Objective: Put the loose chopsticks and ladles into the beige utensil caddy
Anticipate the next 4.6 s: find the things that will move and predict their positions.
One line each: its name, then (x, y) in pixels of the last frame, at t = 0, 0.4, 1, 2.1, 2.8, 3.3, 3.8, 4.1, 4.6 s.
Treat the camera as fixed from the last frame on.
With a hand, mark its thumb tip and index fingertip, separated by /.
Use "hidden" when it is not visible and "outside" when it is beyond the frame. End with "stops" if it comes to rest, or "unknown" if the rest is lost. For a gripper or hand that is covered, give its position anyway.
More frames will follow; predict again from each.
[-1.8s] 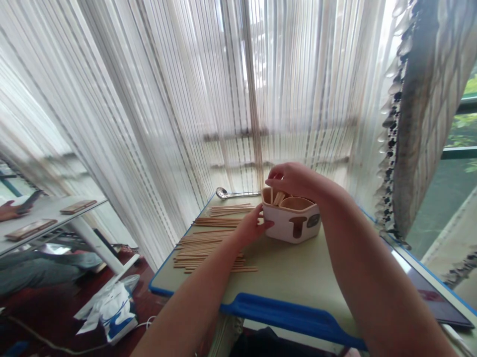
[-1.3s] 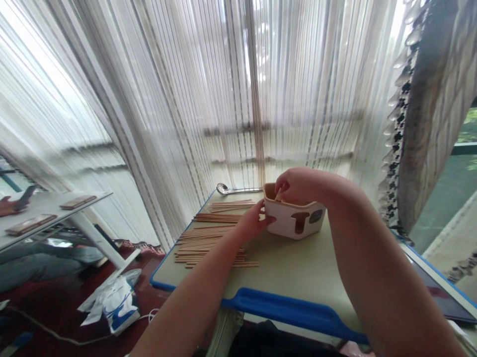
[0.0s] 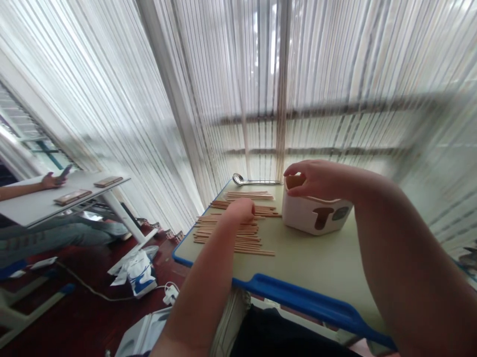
wooden chopstick: hidden hidden (272, 191) (292, 174) (303, 165) (318, 165) (302, 185) hidden hidden
left hand: (251, 218)/(254, 217) (255, 220)/(258, 219) (272, 193)/(273, 193) (282, 198)/(282, 201) (287, 200)/(288, 200) (294, 206)/(289, 190) (295, 206)/(289, 190) (280, 207)/(278, 190) (239, 220)/(240, 219)
right hand: (291, 192)/(286, 179) (295, 191)/(290, 176) (289, 186)/(282, 177) (308, 151)/(305, 149) (320, 133)/(323, 128) (331, 132)/(335, 128) (305, 178)/(303, 178) (303, 166)/(301, 166) (265, 239)/(265, 233)

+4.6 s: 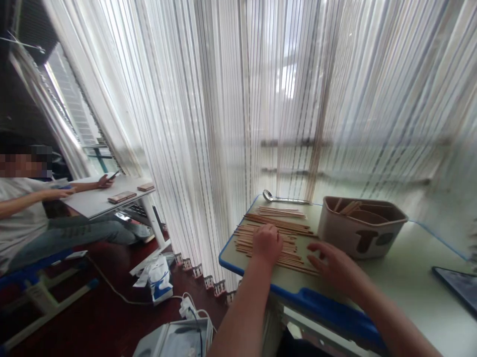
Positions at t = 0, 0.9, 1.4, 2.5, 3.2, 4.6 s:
wooden chopstick: hidden (292, 261) (317, 240) (434, 148) (346, 201) hidden
left hand: (278, 233)/(279, 233) (283, 233)/(284, 237) (299, 242)/(291, 237) (336, 219)/(319, 200) (334, 222)/(325, 207) (288, 228)/(287, 227)
right hand: (309, 255)/(306, 249) (311, 258)/(307, 262) (344, 244)/(338, 242) (434, 148)/(416, 156) (348, 190)/(346, 190) (343, 192)/(343, 191)

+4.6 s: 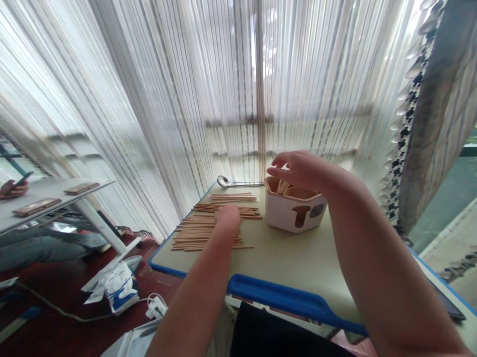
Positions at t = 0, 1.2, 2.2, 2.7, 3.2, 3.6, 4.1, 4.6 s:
wooden chopstick: hidden hidden (248, 186) (252, 193) (272, 166) (275, 162) (281, 160) (299, 144)
left hand: (234, 214)/(236, 213) (242, 216)/(244, 216) (251, 191)/(248, 181) (256, 193)/(254, 185) (260, 199)/(261, 198) (257, 195)/(255, 196) (259, 196)/(259, 198) (266, 201)/(264, 205)
right hand: (269, 170)/(274, 170) (270, 172)/(272, 169) (265, 181)/(260, 177) (261, 176)/(261, 181) (294, 128)/(287, 129) (300, 121)/(296, 126) (307, 121)/(301, 123) (334, 105)/(332, 91)

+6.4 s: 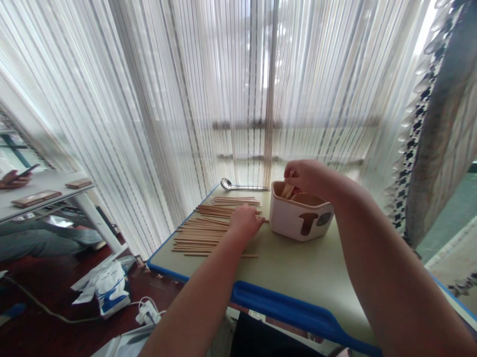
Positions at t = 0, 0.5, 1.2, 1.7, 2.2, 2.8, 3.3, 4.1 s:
wooden chopstick: hidden hidden hidden hidden hidden hidden (257, 202) (262, 190)
bunch of wooden chopsticks: (288, 190) (280, 188) (282, 186) (277, 187) (275, 184) stops
left hand: (264, 217)/(256, 215) (264, 218)/(256, 215) (265, 218)/(257, 214) (259, 219)/(255, 214) (251, 223)/(255, 221) (250, 226)/(255, 228) (258, 203)/(266, 195) (261, 195)/(259, 186)
right hand: (288, 181)/(285, 182) (266, 175)/(271, 178) (271, 162)/(276, 167) (271, 155)/(266, 171) (283, 143)/(275, 158) (301, 130)/(283, 140) (300, 132)/(287, 145) (269, 182)/(272, 187)

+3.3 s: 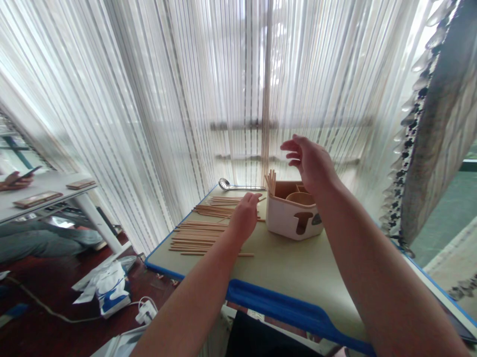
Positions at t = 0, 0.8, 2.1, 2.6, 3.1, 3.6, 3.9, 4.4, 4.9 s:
wooden chopstick: (253, 202) (257, 190) (309, 155) (279, 184) hidden hidden hidden hidden hidden
left hand: (255, 203)/(262, 195) (257, 195)/(255, 186) (262, 199)/(258, 187) (263, 202)/(262, 195) (263, 206)/(264, 205) (255, 216)/(250, 219) (239, 217)/(241, 215) (241, 217)/(245, 217) (243, 218)/(247, 219)
right hand: (293, 133)/(281, 145) (264, 182)/(266, 187) (350, 103)/(327, 124) (278, 170)/(279, 173) (263, 194)/(270, 178) (265, 183)/(270, 187) (265, 182)/(269, 175) (265, 180)/(265, 167) (265, 185)/(267, 172)

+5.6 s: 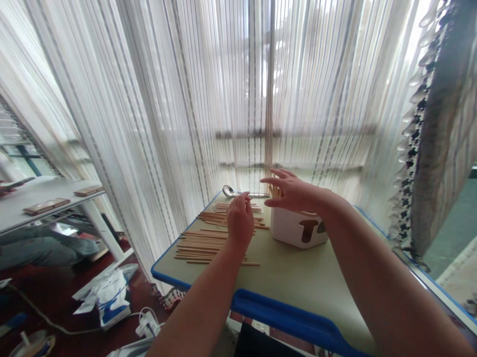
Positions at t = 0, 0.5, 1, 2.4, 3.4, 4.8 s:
wooden chopstick: (246, 198) (253, 197) (258, 197) (298, 167) hidden hidden
left hand: (247, 201)/(249, 194) (255, 203)/(253, 192) (257, 203)/(252, 195) (266, 205)/(265, 204) (270, 217)/(270, 214) (269, 220)/(269, 222)
right hand: (266, 206)/(260, 181) (258, 196)/(262, 196) (259, 191)/(260, 194) (308, 141)/(307, 146) (268, 176)/(276, 163) (264, 178)/(275, 184)

